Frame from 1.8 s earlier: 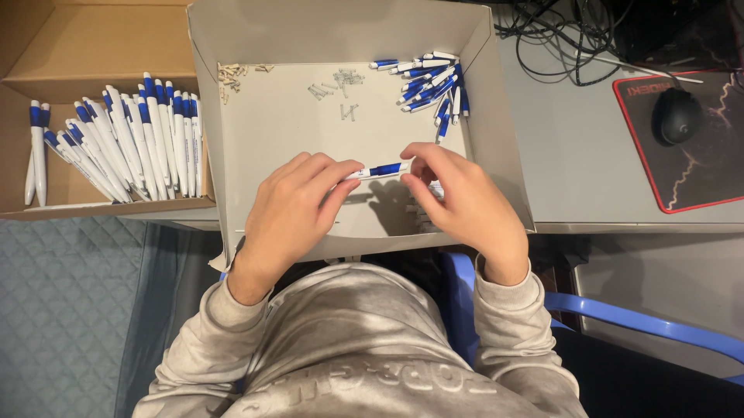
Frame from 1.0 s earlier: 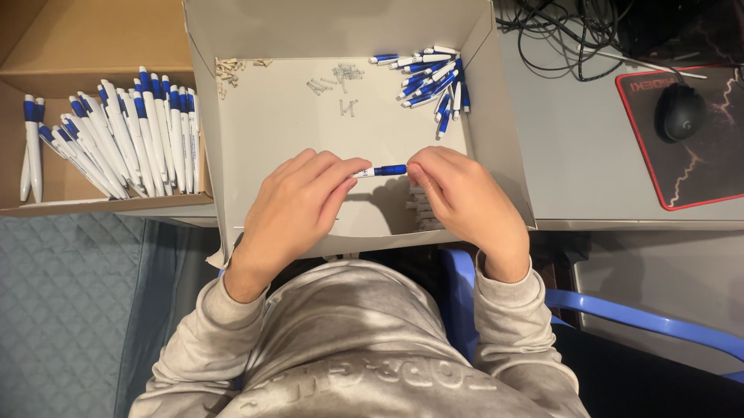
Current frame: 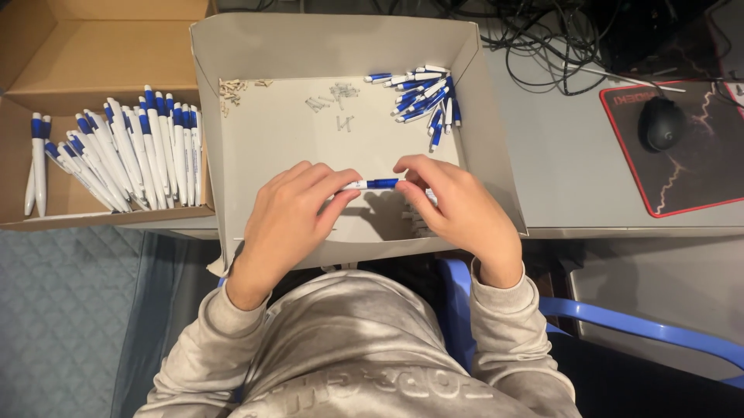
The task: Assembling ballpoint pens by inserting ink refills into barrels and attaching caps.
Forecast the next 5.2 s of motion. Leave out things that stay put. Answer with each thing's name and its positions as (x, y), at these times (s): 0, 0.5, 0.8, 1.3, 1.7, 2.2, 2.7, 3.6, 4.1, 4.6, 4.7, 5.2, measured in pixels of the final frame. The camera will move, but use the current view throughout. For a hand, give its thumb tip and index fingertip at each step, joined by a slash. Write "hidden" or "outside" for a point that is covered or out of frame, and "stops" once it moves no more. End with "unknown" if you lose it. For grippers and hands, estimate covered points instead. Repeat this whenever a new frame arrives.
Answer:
white ballpoint pen with blue cap: (356, 185) (358, 185) (360, 181) (357, 179) (360, 188) (362, 187) (373, 182) (366, 186) stops
left hand: (355, 189)/(361, 181) (355, 192)/(362, 180) (354, 187)/(366, 174) (350, 184)/(365, 174) (358, 195)/(369, 182) (355, 188)/(370, 180) (368, 190)/(382, 172) (369, 194)/(374, 182) (357, 179)/(365, 184) (365, 195)/(374, 179) (366, 193)/(374, 181) (356, 183)/(366, 182)
right hand: (404, 181)/(395, 174) (407, 181)/(397, 179) (407, 179)/(407, 193) (403, 183)/(396, 178) (402, 178)/(408, 198) (400, 192)/(388, 173) (405, 183)/(391, 175) (402, 183)/(398, 189) (403, 190)/(393, 175) (404, 181)/(408, 197) (404, 179)/(413, 203) (404, 189)/(394, 179)

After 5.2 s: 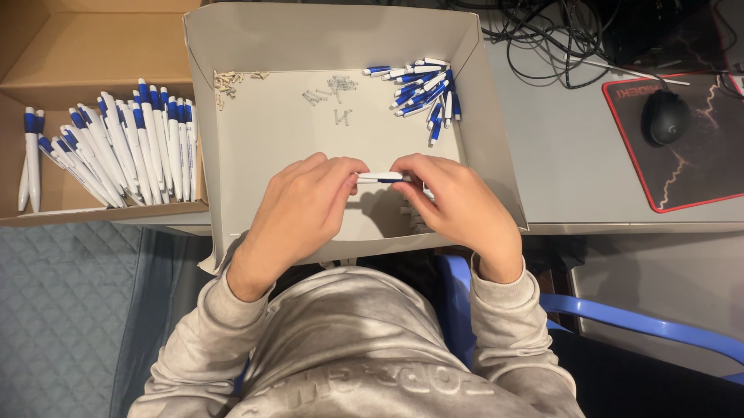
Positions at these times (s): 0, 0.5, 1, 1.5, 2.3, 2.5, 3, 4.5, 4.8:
left hand: (352, 178)/(363, 177) (360, 183)/(372, 172) (363, 187)/(372, 177) (356, 182)/(365, 187) (363, 194)/(376, 184) (365, 193)/(378, 182) (365, 190)/(379, 171) (356, 179)/(371, 171) (356, 182)/(369, 175)
right hand: (401, 184)/(391, 173) (397, 184)/(388, 170) (397, 183)/(392, 179) (397, 192)/(384, 175) (399, 181)/(399, 193) (394, 188)/(389, 180) (398, 184)/(405, 197) (397, 185)/(389, 171) (395, 185)/(388, 177)

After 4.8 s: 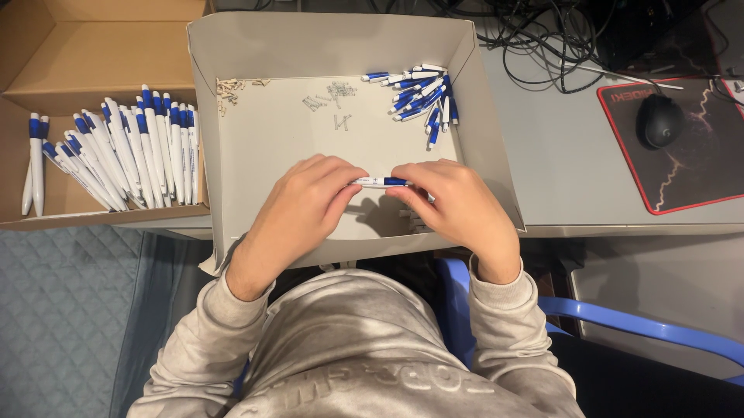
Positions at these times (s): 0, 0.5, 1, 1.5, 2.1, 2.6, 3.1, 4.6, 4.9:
white ballpoint pen with blue cap: (367, 182) (365, 180) (364, 182) (362, 162) (67, 99) hidden hidden hidden hidden
thin white ink refill: hidden hidden hidden hidden (293, 226) (293, 226) (293, 226) (297, 216) (339, 177)
left hand: (356, 185)/(368, 178) (356, 189)/(369, 178) (357, 189)/(371, 180) (352, 183)/(359, 161) (92, 115)/(53, 88) (110, 137)/(91, 122) (106, 126)/(95, 126) (289, 217)/(280, 217) (329, 184)/(326, 184)
right hand: (393, 188)/(387, 180) (395, 180)/(390, 150) (398, 191)/(392, 130) (397, 185)/(409, 110) (416, 193)/(412, 187) (414, 193)/(410, 185) (414, 192)/(409, 185) (409, 190)/(403, 186) (407, 191)/(402, 186)

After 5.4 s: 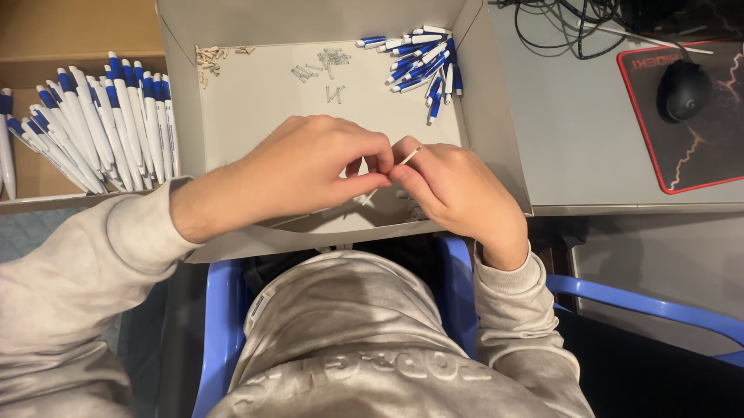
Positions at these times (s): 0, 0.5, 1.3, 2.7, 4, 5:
thin white ink refill: (394, 168) (393, 175) (395, 175) (395, 175) (394, 180) (377, 177)
small metal spring: hidden hidden (336, 90) (405, 150) hidden hidden
left hand: (377, 178)/(377, 181) (383, 172)/(380, 183) (319, 84)/(321, 87) (400, 150)/(404, 155) (391, 174)/(379, 182) (383, 167)/(380, 174)
right hand: (397, 165)/(404, 172) (401, 170)/(387, 171) (396, 171)/(402, 190) (397, 174)/(395, 186) (394, 181)/(410, 202) (446, 147)/(440, 143)

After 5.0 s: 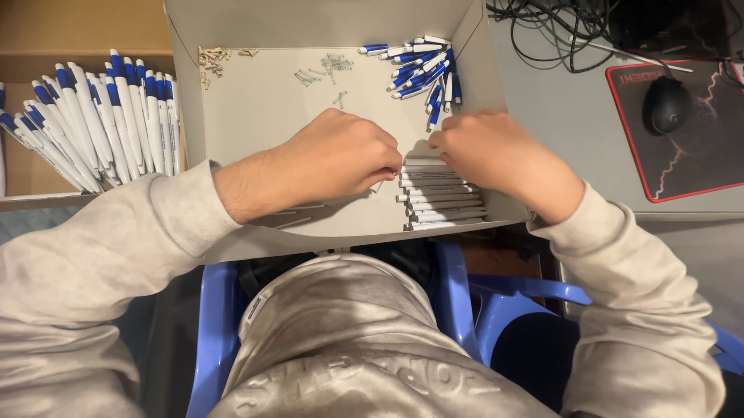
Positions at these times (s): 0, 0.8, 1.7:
thin white ink refill: (382, 180) (385, 179) (366, 129)
white pen barrel: (437, 161) (435, 160) (420, 141)
left hand: (387, 171)/(384, 178) (387, 174)/(386, 178) (366, 136)/(359, 135)
right hand: (446, 153)/(440, 149) (424, 161)/(424, 157) (403, 145)/(402, 132)

